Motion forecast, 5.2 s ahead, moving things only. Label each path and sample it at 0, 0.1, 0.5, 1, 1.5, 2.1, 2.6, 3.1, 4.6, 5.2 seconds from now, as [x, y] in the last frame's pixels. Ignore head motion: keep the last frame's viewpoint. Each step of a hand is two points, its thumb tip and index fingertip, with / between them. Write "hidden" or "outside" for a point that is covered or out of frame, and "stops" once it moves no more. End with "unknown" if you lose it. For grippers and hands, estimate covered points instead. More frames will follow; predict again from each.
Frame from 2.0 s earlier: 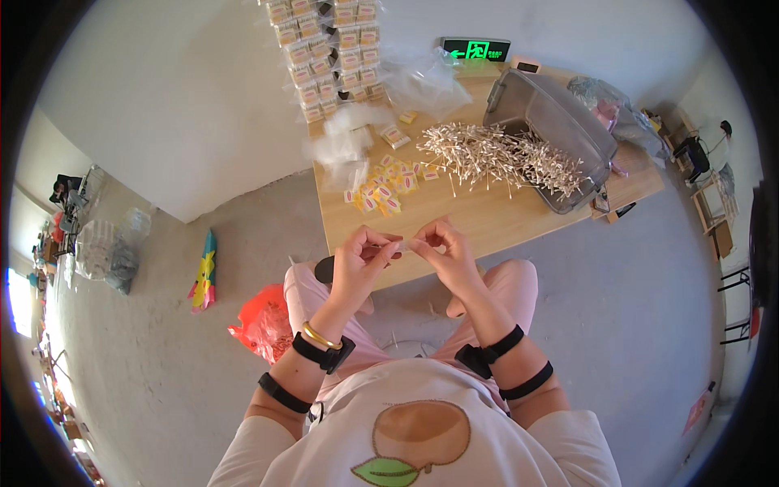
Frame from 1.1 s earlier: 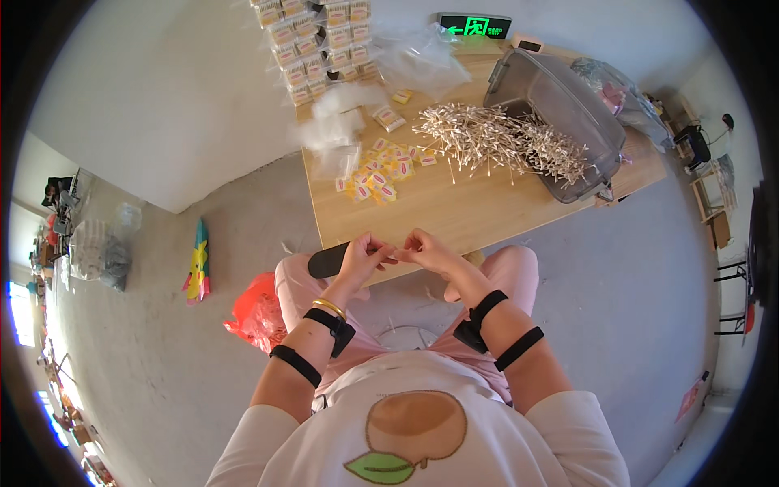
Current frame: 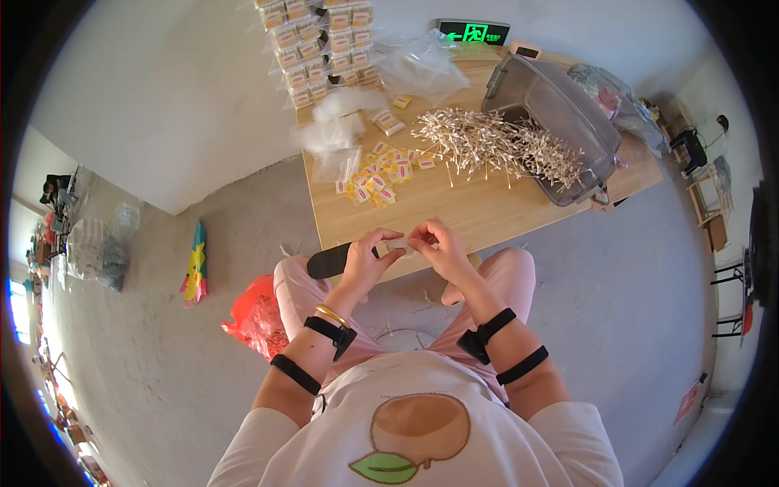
clear packet of cotton swabs: [400, 247] [403, 249] [401, 246] [397, 251] [397, 258] [394, 246] [406, 236] [428, 252] [425, 297] [441, 366]
left hand: [401, 253]/[397, 237] [396, 249]/[393, 238] [394, 240]/[391, 237] [392, 245]/[388, 245] [396, 253]/[384, 256] [401, 251]/[389, 244] [405, 245]/[401, 223] [417, 265]/[414, 238] [423, 312]/[419, 289] [427, 377]/[420, 367]
right hand: [409, 241]/[413, 238] [411, 241]/[414, 238] [413, 238]/[416, 237] [403, 242]/[405, 238] [400, 250]/[409, 251] [400, 244]/[404, 240] [420, 245]/[418, 236] [435, 266]/[433, 236] [434, 307]/[435, 271] [441, 366]/[446, 351]

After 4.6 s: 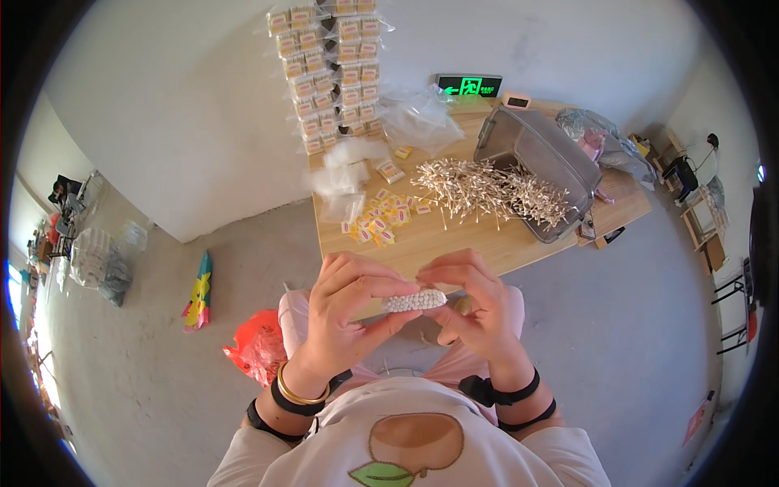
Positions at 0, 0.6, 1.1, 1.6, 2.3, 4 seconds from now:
clear packet of cotton swabs: [415, 301] [430, 389] [461, 450] [457, 422] [449, 417] [413, 425]
left hand: [414, 315]/[410, 289] [416, 365]/[409, 345] [427, 395]/[422, 377] [422, 381]/[421, 356] [414, 383]/[427, 364] [427, 392]/[407, 367]
right hand: [424, 313]/[423, 279] [429, 357]/[430, 336] [446, 392]/[444, 380] [439, 384]/[441, 359] [443, 378]/[445, 363] [429, 383]/[425, 362]

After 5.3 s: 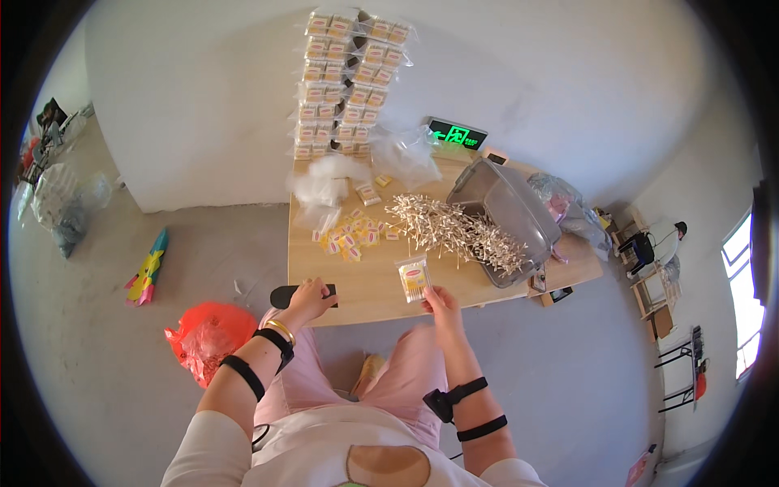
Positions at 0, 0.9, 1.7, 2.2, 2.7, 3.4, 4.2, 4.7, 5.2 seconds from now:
clear packet of cotton swabs: [414, 279] [367, 195] [381, 194] stops
small empty clear plastic bag: hidden hidden [348, 253] [365, 319] [357, 296] [368, 305] [371, 319] [349, 315] [248, 308]
left hand: [338, 303]/[323, 295] [333, 326]/[308, 303] [341, 320]/[317, 297] [369, 304]/[363, 287] [350, 286]/[345, 272] [369, 309]/[364, 317] [376, 329]/[388, 276] [360, 337]/[356, 294] [260, 317]/[253, 292]
right hand: [424, 287]/[420, 286] [358, 208]/[363, 206] [353, 259]/[354, 263] [366, 307]/[367, 306] [370, 306]/[369, 309] [370, 315]/[376, 318] [376, 318]/[379, 321] [364, 317]/[368, 320] [369, 319]/[367, 323]

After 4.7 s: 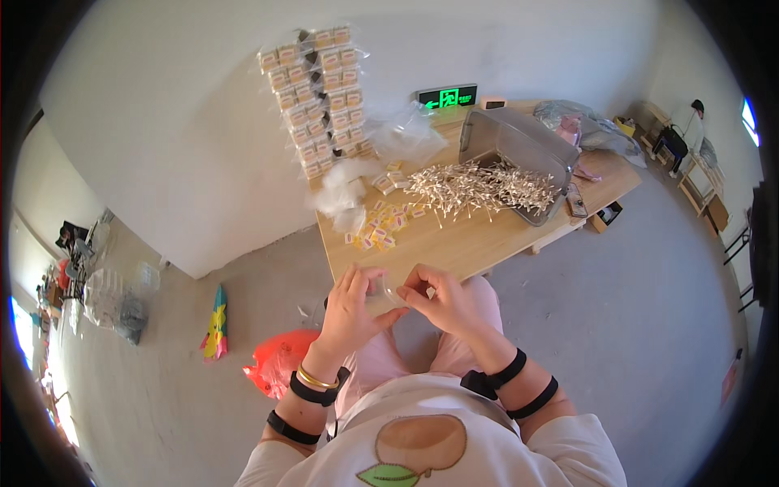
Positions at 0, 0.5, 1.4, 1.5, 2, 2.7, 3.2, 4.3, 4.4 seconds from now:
small empty clear plastic bag: [385, 295] [310, 322] [338, 300] stops
small bunch of loose cotton swabs: hidden hidden hidden hidden [446, 213] [443, 232] [437, 239] [444, 239] [445, 240]
left hand: [402, 312]/[384, 272] [323, 326]/[311, 307] [406, 296]/[389, 266] [410, 296]/[393, 266] unknown
right hand: [399, 292]/[406, 294] [412, 294]/[412, 299] [424, 297]/[424, 301] [429, 293]/[429, 297] [444, 229]/[447, 219] [436, 258]/[438, 245] [429, 259]/[439, 250] [442, 252]/[448, 249] [446, 251]/[451, 249]

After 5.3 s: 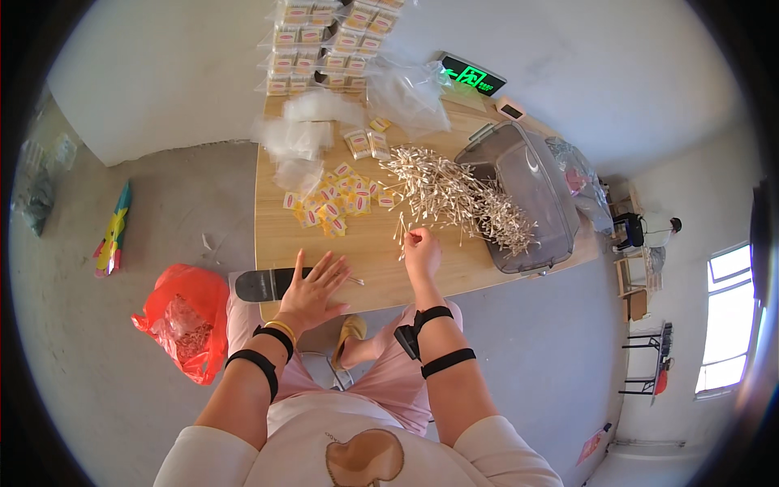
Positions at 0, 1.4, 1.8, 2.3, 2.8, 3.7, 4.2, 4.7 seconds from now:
right hand: [405, 235]/[410, 236] [407, 235]/[415, 235] [406, 233]/[410, 232] [382, 252]/[389, 249] [405, 240]/[410, 239] [403, 247]/[416, 247] [402, 254]/[409, 255] [364, 257]/[368, 250]

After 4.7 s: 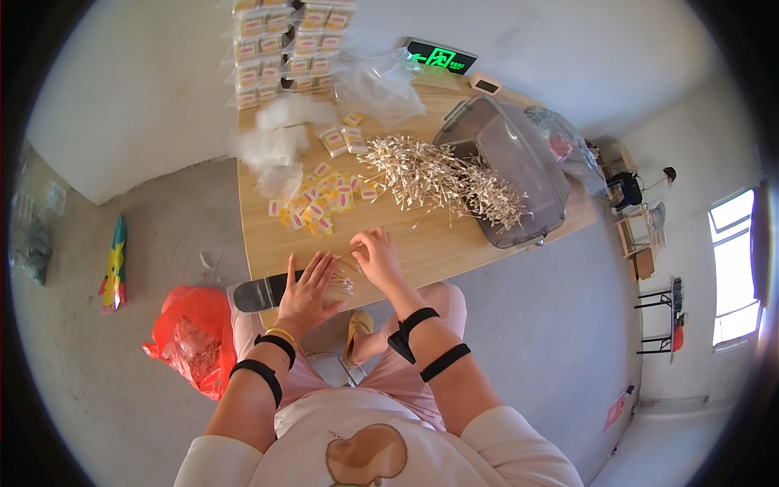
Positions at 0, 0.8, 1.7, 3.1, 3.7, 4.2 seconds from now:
right hand: [356, 252]/[359, 245] [413, 230]/[417, 226] [375, 225]/[376, 224] [370, 260]/[366, 247] [369, 264]/[367, 249] [364, 265]/[361, 251]

